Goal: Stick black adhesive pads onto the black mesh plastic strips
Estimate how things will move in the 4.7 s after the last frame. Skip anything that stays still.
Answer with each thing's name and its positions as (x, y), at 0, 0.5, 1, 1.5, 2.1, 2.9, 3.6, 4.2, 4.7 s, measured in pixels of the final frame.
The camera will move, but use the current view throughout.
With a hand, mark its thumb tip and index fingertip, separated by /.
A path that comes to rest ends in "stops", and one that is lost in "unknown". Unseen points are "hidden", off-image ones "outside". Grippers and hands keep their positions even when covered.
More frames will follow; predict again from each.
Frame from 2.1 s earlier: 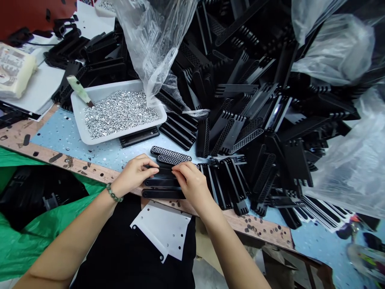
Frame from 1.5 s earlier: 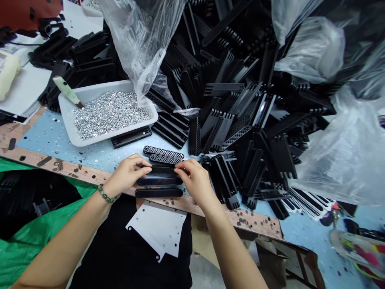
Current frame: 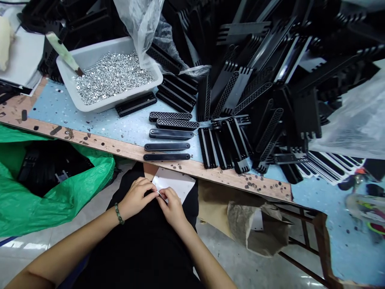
black mesh plastic strip: (177, 124) (177, 124) (177, 124) (168, 123) (168, 123) (167, 127) stops
white backing sheet with black pads: (172, 185) (173, 185) (165, 189) (163, 186) stops
black adhesive pad: hidden (161, 193) (213, 172) (165, 120) (167, 120) (167, 124) (166, 123) (167, 125) (168, 127)
left hand: (158, 193)/(157, 194) (158, 193)/(161, 197) (140, 183)/(145, 178) (158, 124)/(162, 117) (165, 122)/(170, 119) (156, 128)/(161, 121) (155, 129)/(161, 122) (160, 125)/(161, 125) (159, 126)/(160, 126)
right hand: (159, 195)/(158, 196) (162, 196)/(157, 189) (225, 174)/(212, 153) (173, 124)/(168, 118) (167, 124)/(166, 122) (177, 125)/(179, 129) (175, 118)/(182, 126) (176, 121)/(180, 128) (177, 125)/(180, 130)

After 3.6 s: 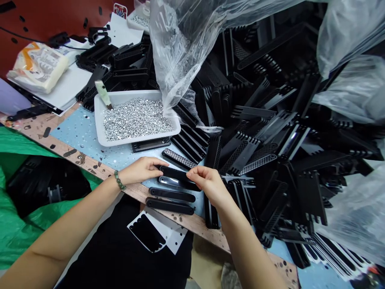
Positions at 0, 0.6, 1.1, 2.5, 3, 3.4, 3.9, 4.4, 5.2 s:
black mesh plastic strip: (176, 174) (176, 175) (176, 175) (187, 178) (187, 175) (185, 175) (184, 176) (177, 175) (177, 175)
black adhesive pad: (176, 173) (176, 173) (176, 174) (188, 178) (188, 175) (185, 175) (184, 175) (177, 174) (177, 174)
left hand: (164, 174)/(170, 166) (169, 171)/(170, 170) (168, 172)/(169, 170) (181, 184)/(186, 176) (182, 191)/(186, 177) (181, 192)/(186, 178) (180, 191)/(185, 178) (168, 205)/(181, 198) (146, 234)/(145, 239)
right hand: (185, 172)/(190, 179) (185, 172)/(188, 178) (185, 174)/(188, 180) (200, 180)/(196, 179) (197, 179)/(197, 176) (198, 179)/(199, 181) (198, 177)/(199, 177) (218, 197)/(212, 193) (149, 236)/(146, 228)

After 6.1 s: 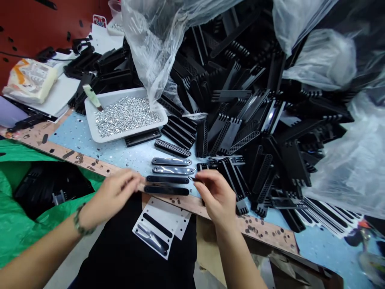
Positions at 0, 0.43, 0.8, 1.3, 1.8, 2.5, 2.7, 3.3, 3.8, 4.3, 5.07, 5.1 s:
black mesh plastic strip: (167, 190) (167, 190) (167, 190) (167, 190) (167, 190) (167, 190) (171, 182) (100, 209) hidden hidden hidden hidden
black mesh plastic strip: (167, 180) (167, 180) (167, 180) (167, 180) (167, 180) (167, 180) (173, 174) (99, 199) hidden hidden hidden hidden
black mesh plastic strip: (173, 170) (173, 170) (173, 170) (173, 170) (173, 170) (173, 170) (172, 169) (102, 189) hidden hidden hidden hidden
black mesh plastic strip: (171, 161) (171, 161) (171, 161) (171, 161) (171, 161) (171, 161) (173, 162) (102, 180) hidden hidden hidden hidden
black mesh plastic strip: (173, 149) (163, 147) (165, 147) (170, 150) (169, 154) (173, 154) (172, 157) (103, 174) hidden hidden hidden hidden
black adhesive pad: (173, 169) (173, 169) (173, 169) (173, 169) (173, 169) (173, 169) (172, 169) (102, 189) hidden hidden hidden hidden
black adhesive pad: (171, 161) (171, 161) (171, 161) (171, 161) (171, 161) (171, 161) (173, 162) (102, 181) hidden hidden hidden hidden
black adhesive pad: (168, 181) (160, 146) (164, 146) (169, 149) (169, 152) (173, 153) (172, 156) (103, 174) hidden hidden hidden hidden
black mesh plastic strip: (143, 137) (143, 137) (143, 137) (143, 137) (143, 137) (143, 137) (143, 137) (143, 137) (143, 141) (164, 148) (171, 187) (170, 188)
left hand: (142, 181)/(146, 183) (159, 149)/(163, 141) (161, 151)/(165, 145) (162, 147)/(162, 146) (163, 150)/(162, 150) (174, 190)/(176, 151) (168, 185)/(175, 152) (92, 218)/(107, 167) (86, 195)/(94, 172) (158, 152)/(163, 140) (166, 189)/(164, 185) (168, 191)/(166, 187)
right hand: (197, 180)/(196, 176) (163, 146)/(160, 144) (165, 148)/(162, 146) (173, 151)/(174, 147) (179, 155)/(182, 154) (181, 162)/(179, 149) (179, 162)/(174, 152) (190, 173)/(186, 169) (151, 146)/(144, 142) (182, 154)/(176, 145) (189, 147)/(184, 145) (189, 150)/(184, 148)

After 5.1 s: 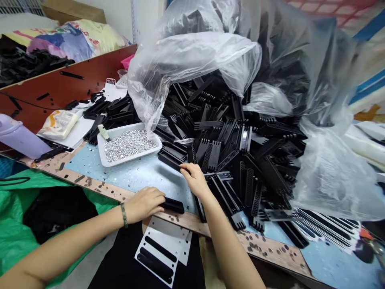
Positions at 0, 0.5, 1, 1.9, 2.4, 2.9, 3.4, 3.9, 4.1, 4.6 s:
black mesh plastic strip: (167, 204) (163, 193) (164, 193) (166, 198) stops
black mesh plastic strip: (172, 162) (164, 185) (167, 187) stops
black mesh plastic strip: (173, 155) (173, 155) (173, 155) (168, 172) (167, 178) (166, 177) (165, 178) (168, 185) stops
black mesh plastic strip: (175, 150) (175, 150) (175, 150) (170, 164) (168, 172) (176, 163) (168, 171) (168, 176) stops
black mesh plastic strip: hidden hidden hidden hidden hidden (173, 146) (173, 146) (173, 146) (171, 146) (171, 167)
left hand: (165, 206)/(163, 203) (162, 186)/(159, 175) (156, 203)/(158, 170) (158, 168)/(164, 155) (157, 176)/(159, 168) (150, 176)/(154, 172) (153, 177)/(155, 171) (159, 178)/(160, 160) (153, 163)/(154, 155) (153, 172)/(155, 156)
right hand: (181, 169)/(177, 168) (176, 182)/(169, 183) (185, 172)/(179, 169) (174, 169)/(168, 159) (177, 177)/(169, 168) (180, 167)/(174, 158) (173, 173)/(167, 167) (174, 163)/(171, 155) (176, 156)/(173, 149) (179, 170)/(170, 167)

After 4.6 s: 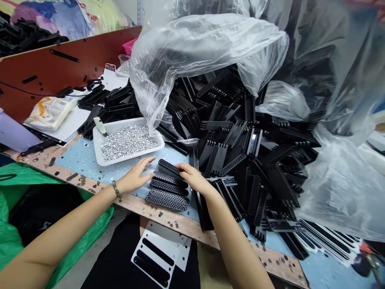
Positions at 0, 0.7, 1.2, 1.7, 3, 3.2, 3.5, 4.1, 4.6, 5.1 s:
white backing sheet with black pads: (159, 253) (159, 253) (159, 253) (159, 253) outside (155, 271) (153, 260) stops
black mesh plastic strip: (166, 203) (170, 203) (159, 191) (163, 206) (158, 229) (158, 229) (163, 220) (168, 203) (165, 200) (172, 196)
black mesh plastic strip: (168, 197) (175, 197) (165, 190) (167, 203) (160, 223) (160, 223) (166, 214) (170, 194) (166, 191) (172, 190)
black mesh plastic strip: (169, 188) (175, 191) (165, 181) (167, 191) (162, 216) (162, 216) (168, 207) (171, 188) (167, 183) (173, 185)
black mesh plastic strip: (170, 180) (177, 185) (168, 177) (169, 185) (164, 210) (164, 210) (169, 201) (172, 181) (169, 177) (173, 179)
black mesh plastic strip: (173, 169) (178, 180) (171, 173) (171, 181) (167, 205) (167, 205) (171, 194) (173, 176) (170, 172) (174, 173)
left hand: (154, 174)/(157, 157) (169, 208)/(179, 173) (162, 185)/(160, 167) (159, 196)/(154, 171) outside (126, 268)/(140, 257) (159, 231)/(170, 202) (165, 207)/(172, 175) (153, 179)/(151, 160) (165, 202)/(173, 168)
right hand: (181, 173)/(172, 169) (210, 189)/(207, 180) (163, 210)/(172, 167) (167, 209)/(178, 175) outside outside/(187, 283) (197, 218)/(191, 210) (178, 210)/(178, 195) (186, 200)/(178, 192) (175, 204)/(184, 170)

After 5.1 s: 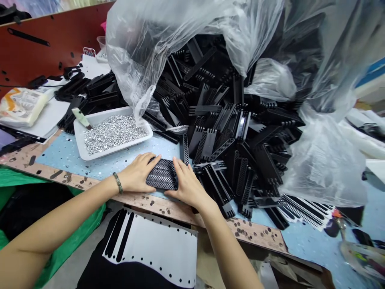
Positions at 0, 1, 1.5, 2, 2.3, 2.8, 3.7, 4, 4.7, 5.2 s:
black mesh plastic strip: (162, 179) (157, 182) (148, 183) outside outside (299, 261) (181, 177) (185, 178) (192, 178) (178, 179)
black mesh plastic strip: (163, 173) (156, 178) (156, 178) (156, 178) (156, 178) (156, 178) (156, 178) (155, 180) (158, 174) (156, 173)
left hand: (156, 190)/(163, 157) (138, 182)/(139, 171) (135, 189)/(138, 179) (184, 263)/(198, 241) (183, 279)/(200, 258) (185, 253)/(199, 235) (134, 179)/(143, 171) (137, 180)/(144, 176) (144, 167)/(143, 169) (148, 176)/(152, 163)
right hand: (166, 192)/(174, 158) (185, 195)/(182, 183) (182, 202)/(193, 181) outside outside (326, 271)/(275, 247) (190, 188)/(185, 179) (193, 185)/(189, 178) (201, 187)/(198, 180) (186, 189)/(183, 178)

